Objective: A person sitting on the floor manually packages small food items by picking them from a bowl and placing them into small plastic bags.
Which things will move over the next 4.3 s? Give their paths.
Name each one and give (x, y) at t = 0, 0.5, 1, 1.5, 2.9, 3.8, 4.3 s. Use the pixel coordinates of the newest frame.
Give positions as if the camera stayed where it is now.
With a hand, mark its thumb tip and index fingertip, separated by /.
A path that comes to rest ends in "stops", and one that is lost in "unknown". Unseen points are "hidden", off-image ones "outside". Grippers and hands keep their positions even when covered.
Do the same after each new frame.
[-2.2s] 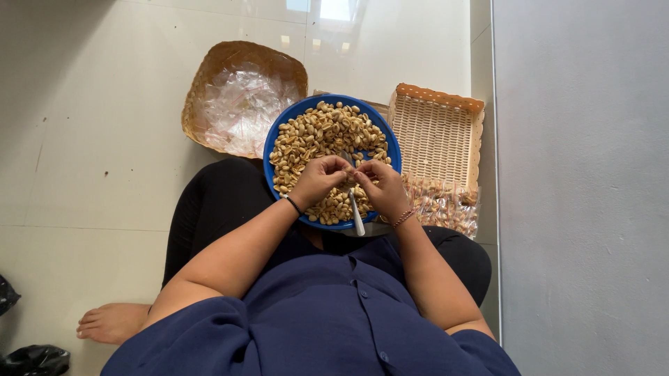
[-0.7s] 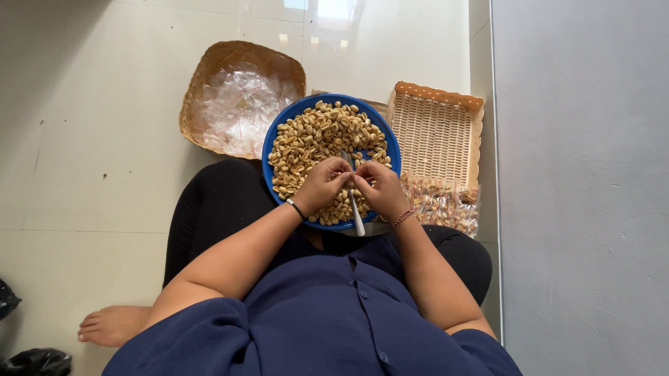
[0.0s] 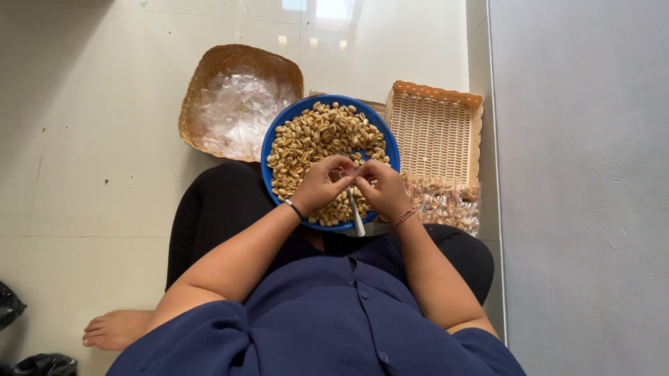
right hand: (357, 180)/(357, 178) (363, 173)/(363, 172) (366, 172)/(365, 168) (361, 171)/(362, 167) (367, 169)/(369, 157) (372, 168)/(370, 167) (369, 170)/(369, 167)

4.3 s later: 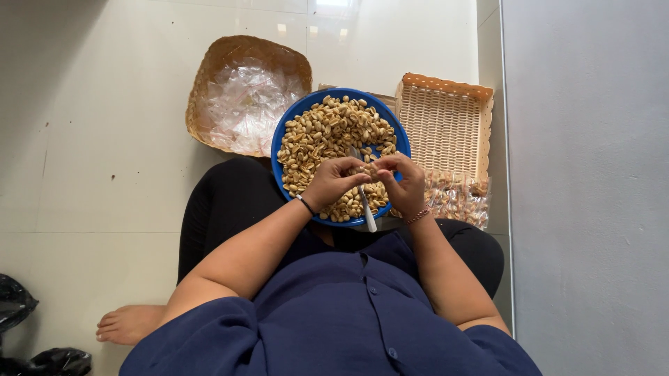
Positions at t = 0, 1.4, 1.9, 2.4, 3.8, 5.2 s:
small clear plastic bag of peanuts: (366, 171) (440, 160) hidden hidden hidden hidden
small clear plastic bag: hidden hidden hidden hidden (256, 105) (374, 168)
left hand: (367, 180)/(366, 169) (358, 163)/(362, 149) (360, 167)/(364, 152) (360, 162)/(361, 150) (253, 101)/(251, 97) (375, 175)/(371, 177)
right hand: (375, 168)/(375, 165) (455, 156)/(453, 158) (408, 169)/(413, 169) (406, 180)/(403, 171) (426, 172)/(423, 168) (369, 180)/(370, 178)

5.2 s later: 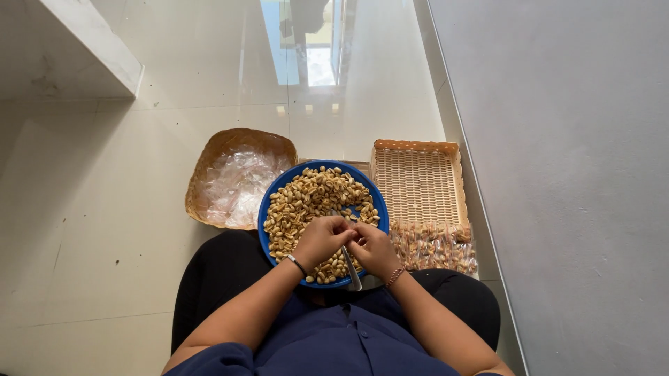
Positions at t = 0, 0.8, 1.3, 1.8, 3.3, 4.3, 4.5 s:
small clear plastic bag: (350, 229) (351, 232) (353, 233) (353, 236) (351, 234) (349, 243) (349, 240)
left hand: (352, 235)/(348, 237) (348, 234)/(344, 239) (351, 236)/(349, 237) (349, 237)/(347, 240) (348, 240)/(346, 235) (349, 254)/(363, 221) (346, 249)/(352, 235)

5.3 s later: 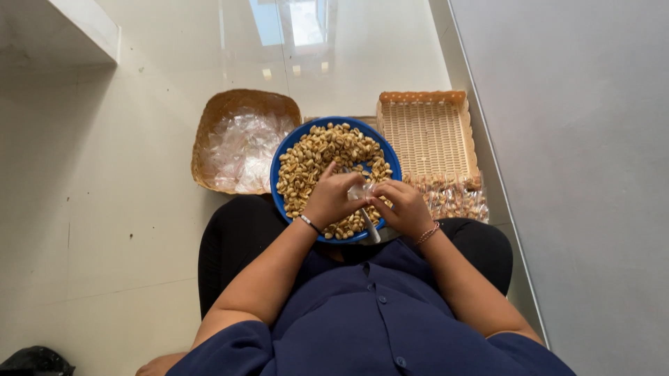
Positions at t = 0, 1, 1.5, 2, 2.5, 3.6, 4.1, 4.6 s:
small clear plastic bag: (360, 193) (351, 180) (343, 172) (330, 165) (327, 163) (345, 174) (350, 179) (354, 180)
metal spoon: (366, 216) (366, 216) (364, 208) (379, 182) (373, 178) (405, 167) (384, 172) (375, 175)
left hand: (371, 201)/(360, 186) (368, 186)/(362, 165) (361, 171)/(352, 168) (348, 162)/(338, 163) (344, 158)/(333, 162) (346, 171)/(342, 169) (356, 182)/(352, 171) (367, 184)/(356, 169)
right hand: (371, 198)/(374, 197) (374, 203)/(373, 182) (370, 225)/(381, 221) (400, 195)/(398, 181) (391, 168)/(379, 172) (446, 148)/(423, 161) (399, 158)/(394, 170) (382, 167)/(392, 175)

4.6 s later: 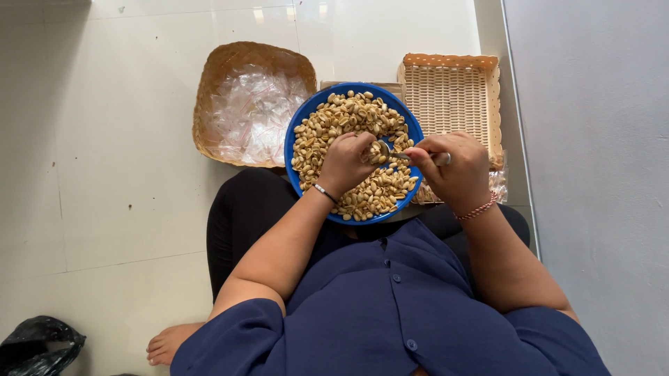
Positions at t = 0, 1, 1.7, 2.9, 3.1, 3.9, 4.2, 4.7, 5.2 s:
small clear plastic bag: (371, 156) (379, 160) (380, 160) (358, 145) (354, 142) (366, 152) (367, 150) stops
metal spoon: (402, 156) (396, 159) (398, 160) (395, 168) (416, 162) (422, 144) (407, 151) stops
left hand: (384, 161)/(373, 145) (393, 163)/(382, 153) (394, 168)/(381, 152) (376, 146)/(364, 144) (372, 142)/(359, 140) (365, 150)/(368, 143) (372, 153)/(370, 143) (373, 152)/(374, 145) (381, 157)/(372, 143)
right hand: (410, 147)/(419, 156) (388, 161)/(407, 168) (396, 159)/(414, 169) (419, 151)/(404, 164) (455, 140)/(430, 157) (447, 126)/(428, 141) (420, 142)/(416, 150) (414, 150)/(419, 154) (421, 150)/(423, 152)

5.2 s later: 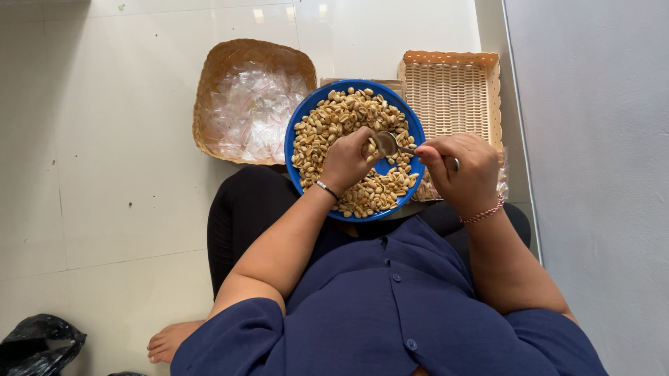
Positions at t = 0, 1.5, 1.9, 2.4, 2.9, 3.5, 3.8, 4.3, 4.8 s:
small clear plastic bag: (371, 149) (365, 148) (376, 153) (379, 150) (379, 148) (381, 148) (381, 150) (386, 149) (392, 144)
metal spoon: (408, 150) (382, 183) (388, 182) stops
left hand: (381, 155)/(372, 142) (371, 145)/(385, 137) (374, 142)/(391, 137) (383, 165)/(388, 141) (382, 160)/(387, 140) (383, 153)/(387, 142) (379, 147)/(386, 146) (392, 162)/(392, 139) (387, 157)/(388, 140)
right hand: (421, 149)/(423, 151) (388, 227)/(390, 199) (372, 164)/(373, 154) (386, 155)/(390, 153) (393, 152)/(385, 148) (394, 151)/(388, 148) (390, 157)/(389, 152) (391, 155)/(395, 153) (405, 145)/(410, 144)

